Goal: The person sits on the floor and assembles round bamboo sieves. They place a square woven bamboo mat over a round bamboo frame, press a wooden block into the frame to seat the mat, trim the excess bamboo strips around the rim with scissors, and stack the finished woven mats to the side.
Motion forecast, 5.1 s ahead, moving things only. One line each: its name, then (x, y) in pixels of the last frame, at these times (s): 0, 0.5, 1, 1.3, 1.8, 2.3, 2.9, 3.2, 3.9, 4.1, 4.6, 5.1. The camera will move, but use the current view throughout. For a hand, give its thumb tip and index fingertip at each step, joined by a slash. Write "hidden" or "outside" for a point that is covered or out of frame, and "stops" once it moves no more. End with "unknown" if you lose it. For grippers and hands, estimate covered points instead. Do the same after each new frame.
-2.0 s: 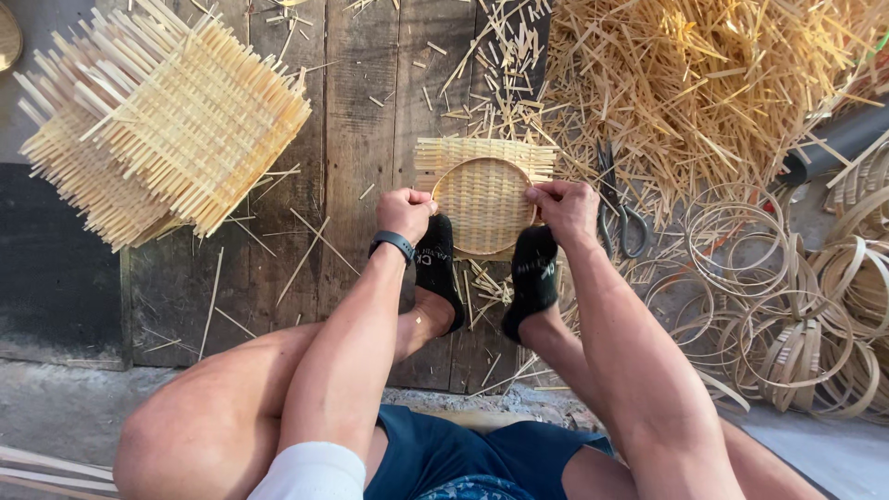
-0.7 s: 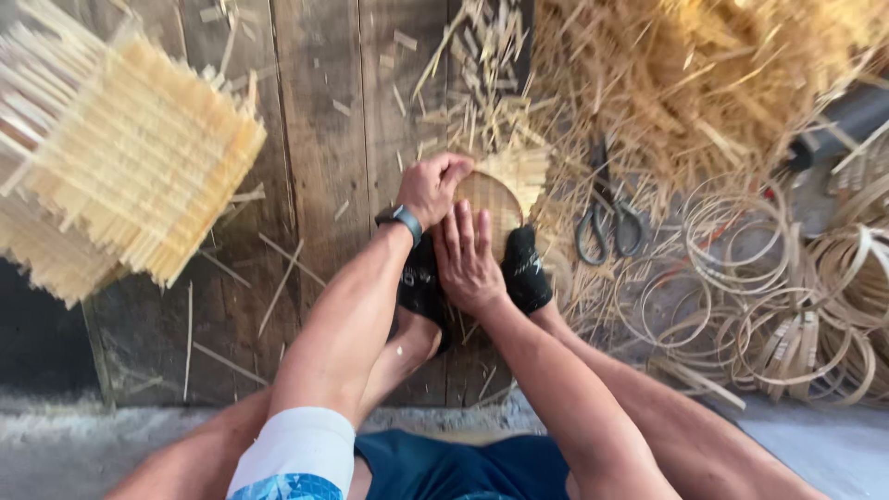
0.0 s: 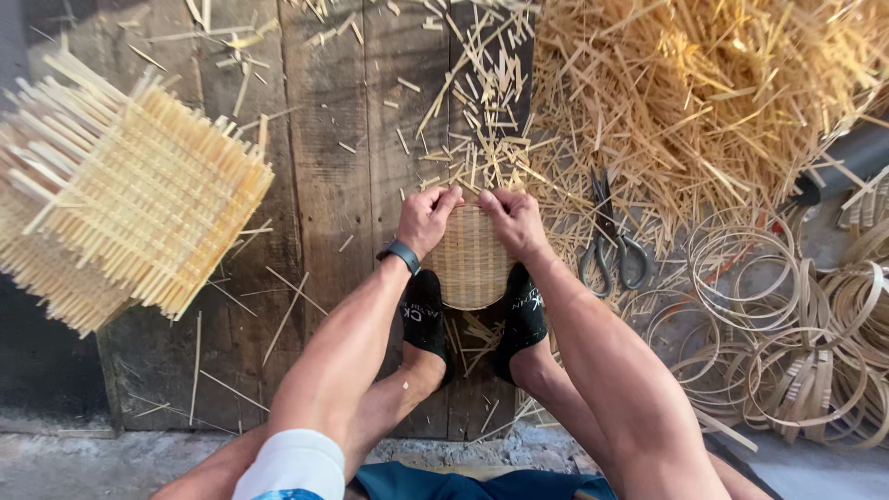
square woven bamboo mat: (469, 250) (472, 246) (512, 205) (474, 239) (464, 215) (474, 225) (474, 229) (473, 219) (473, 236) (477, 245) stops
thin bamboo hoop: (469, 254) (473, 246) (492, 205) (467, 235) (459, 213) (469, 227) (472, 231) (469, 227) (473, 241) (474, 245) (473, 252) (475, 253)
round wooden mold with block handle: hidden hidden (476, 193) (466, 235) (460, 211) (472, 226) (474, 230) (470, 227) (475, 241) (474, 245) (474, 252) (477, 253)
large metal scissors: (608, 236) (608, 236) (608, 236) (601, 224) (604, 288) (603, 274) (551, 292) (586, 263) (550, 242) (558, 250) (553, 248) (538, 240)
left hand: (457, 188)/(458, 196) (439, 167)/(456, 187) (480, 244)/(482, 236) (447, 279)/(444, 254) (487, 237)/(440, 177) (488, 254)/(465, 198) (481, 262)/(478, 202) (489, 252)/(453, 199) (501, 264)/(452, 215) (487, 271)/(459, 213) (472, 284)/(481, 224) (504, 276)/(453, 222)
right hand: (482, 194)/(485, 204) (469, 212)/(489, 210) (703, 258)/(712, 256) (596, 253)/(621, 231) (579, 321)/(591, 319) (568, 293)/(564, 295) (525, 275)/(534, 293) (554, 279)/(576, 294) (556, 260)/(589, 245) (571, 254)/(586, 250) (557, 260)/(589, 244) (547, 258)/(578, 237)

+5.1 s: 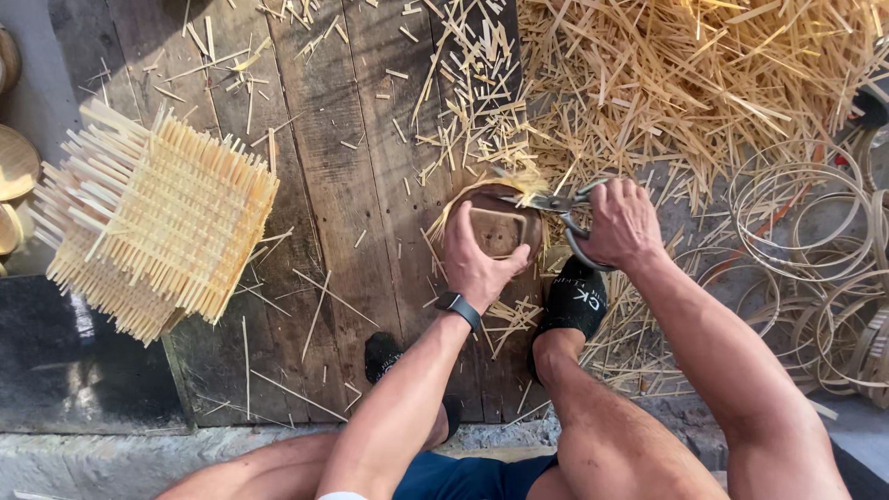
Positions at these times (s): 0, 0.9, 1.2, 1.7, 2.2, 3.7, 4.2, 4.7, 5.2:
thin bamboo hoop: (492, 228) (490, 225) (489, 219) (485, 219) (486, 226) (487, 237) (490, 245) (500, 246) (501, 242)
round wooden mold with block handle: (493, 228) (491, 225) (488, 220) (486, 219) (487, 228) (487, 239) (490, 252) (498, 251) (501, 243)
large metal scissors: (563, 207) (564, 198) (572, 197) (573, 207) (563, 200) (565, 212) (632, 173) stops
left hand: (525, 248)/(465, 199) (511, 258)/(472, 192) (519, 248)/(456, 196) (499, 248)/(463, 183) (476, 260)/(495, 196) (471, 275)/(508, 222) (472, 208)/(467, 199) (476, 200)/(468, 190) (465, 242)/(455, 234)
right hand: (576, 225)/(607, 198) (572, 223)/(604, 195) (584, 205)/(608, 190) (581, 211)/(607, 201) (571, 219)/(605, 197) (587, 222)/(602, 222) (560, 226)/(575, 196) (530, 226)/(539, 211) (543, 235)/(547, 239)

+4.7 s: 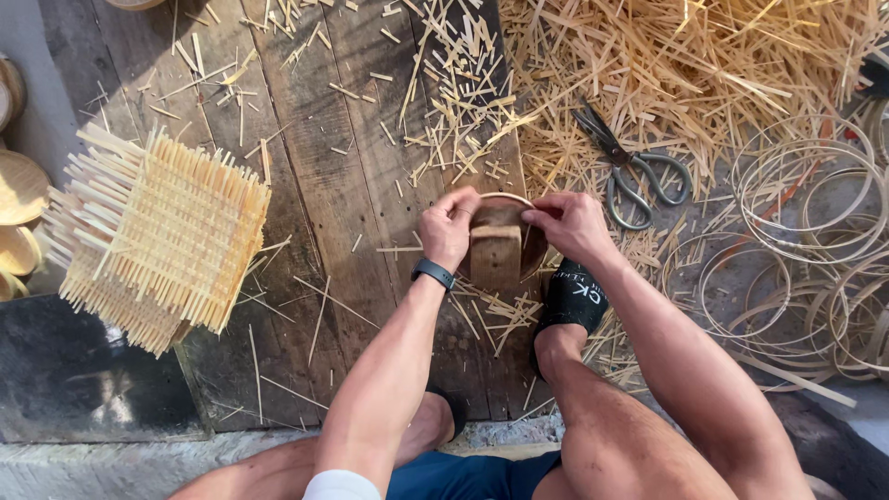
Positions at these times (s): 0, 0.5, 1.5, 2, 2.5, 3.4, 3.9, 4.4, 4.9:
square woven bamboo mat: hidden hidden (499, 210) (486, 199) outside hidden hidden hidden hidden
thin bamboo hoop: (499, 240) (501, 236) (499, 210) (486, 199) outside hidden hidden hidden hidden
round wooden mold with block handle: (497, 246) (501, 237) (520, 228) (520, 225) (555, 245) (488, 206) (473, 204) (472, 211) hidden
square woven bamboo mat: (186, 228) (186, 228) (186, 228) (186, 228) (186, 228) (186, 228) (184, 195) (162, 66) (469, 214)
left hand: (471, 195)/(463, 185) (464, 238)/(454, 230) (486, 250)/(468, 225) (461, 188)/(480, 162) outside (415, 198)/(401, 174) (248, 239)/(215, 219) (211, 143)/(192, 129) (511, 291)/(507, 316)
right hand: (528, 218)/(537, 203) (543, 226)/(547, 230) (528, 222)/(527, 213) (530, 221)/(521, 223) (575, 240)/(556, 249) (523, 208)/(525, 202) (521, 203)/(518, 196) (560, 184)/(540, 177) (525, 211)/(530, 194)

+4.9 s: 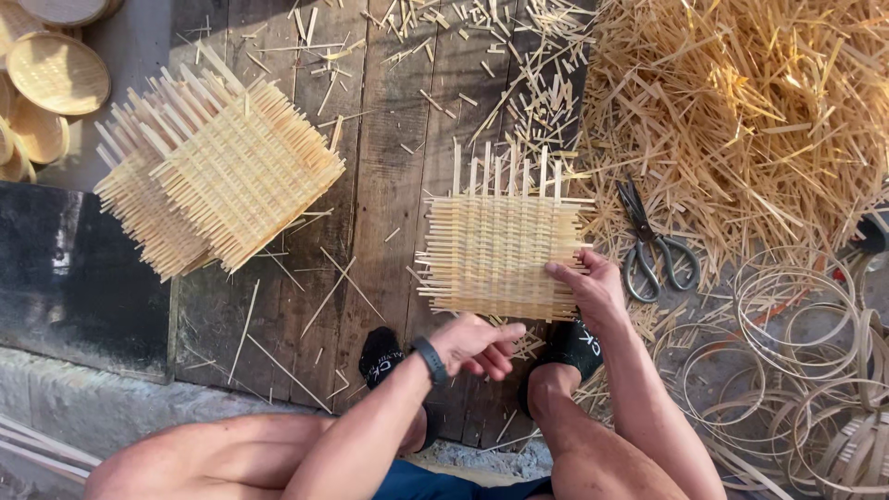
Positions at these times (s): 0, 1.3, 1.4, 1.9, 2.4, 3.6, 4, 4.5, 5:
square woven bamboo mat: (503, 253) (493, 259) (489, 261) (486, 269) (508, 267) stops
thin bamboo hoop: hidden hidden hidden (793, 344) (793, 313) (482, 267) (523, 278) (506, 253) (507, 255)
left hand: (515, 334)/(504, 356) (473, 315)/(506, 269) (470, 319)/(501, 275) (461, 328)/(495, 283) (527, 308)/(542, 263) (399, 192)/(421, 217) (470, 196)/(476, 227) (451, 185)/(462, 208) (467, 242)/(459, 231)
right hand: (549, 266)/(555, 253) (531, 281)/(542, 272) (527, 285)/(538, 276) (540, 294)/(545, 287) (744, 355)/(745, 350) (615, 221)/(568, 222) (611, 212)/(585, 250) (585, 233)/(573, 236) (559, 257)/(564, 249)

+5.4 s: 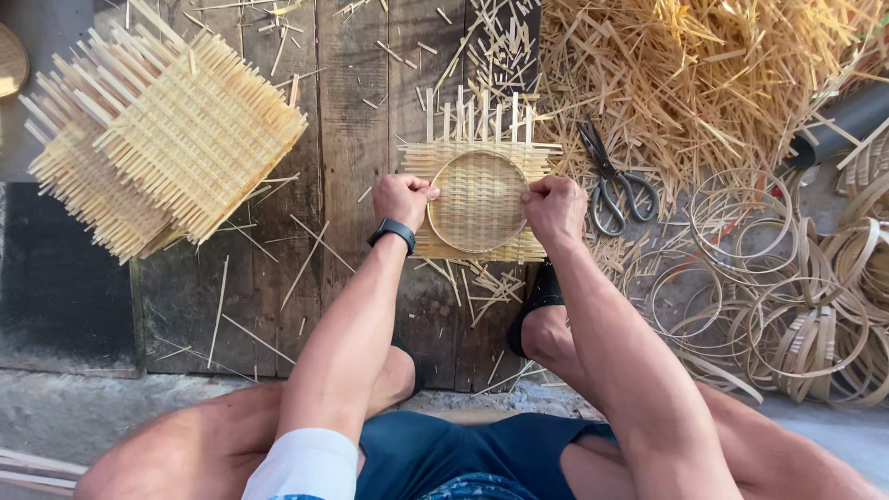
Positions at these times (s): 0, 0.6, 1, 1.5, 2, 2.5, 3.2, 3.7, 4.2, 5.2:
round wooden mold with block handle: hidden hidden hidden hidden hidden hidden (459, 210) (484, 207) (480, 208) (487, 213)
large metal scissors: (613, 181) (613, 181) (613, 181) (613, 181) (613, 181) (613, 181) (599, 180) (598, 236) (536, 244) (557, 213)
square woven bamboo mat: (478, 200) (478, 200) (478, 200) (489, 187) (484, 198) (482, 205) (474, 208) (496, 197) (486, 197) (496, 201)
thin bamboo hoop: (478, 201) (481, 202) (481, 205) (490, 206) (486, 212) (480, 210) (462, 211) (484, 205) (480, 207) (487, 211)
left hand: (436, 192)/(427, 186) (438, 187)/(429, 184) (436, 186)/(429, 188) (485, 163)/(485, 158) (482, 158)/(479, 162) (477, 158)/(469, 159) (424, 245)/(433, 236) (500, 245)/(480, 175) (502, 241)/(480, 185) (493, 245)/(503, 195)
right hand: (527, 195)/(532, 189) (530, 194)/(537, 187) (527, 197)/(536, 188) (467, 239)/(461, 192) (493, 158)/(491, 154) (536, 129)/(522, 140) (601, 218)/(628, 188) (580, 247)/(594, 256) (522, 254)/(537, 273) (578, 220)/(595, 209)

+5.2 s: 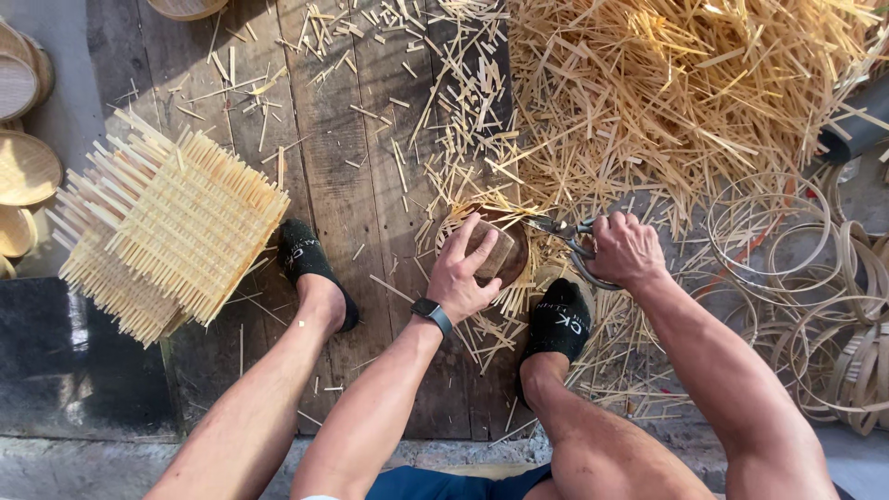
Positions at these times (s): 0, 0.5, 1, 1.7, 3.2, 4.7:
large metal scissors: (569, 232) (560, 231) (556, 229) (558, 225) (553, 232) (610, 206)
left hand: (497, 282)/(498, 231) (485, 288)/(505, 239) (511, 257)/(460, 223) (494, 281)/(486, 227) (504, 268)/(486, 227) (469, 236)/(442, 204)
right hand: (589, 241)/(607, 226) (570, 248)/(601, 222) (566, 245)/(593, 219) (572, 242)/(601, 218) (581, 243)/(591, 219) (610, 231)/(643, 223)

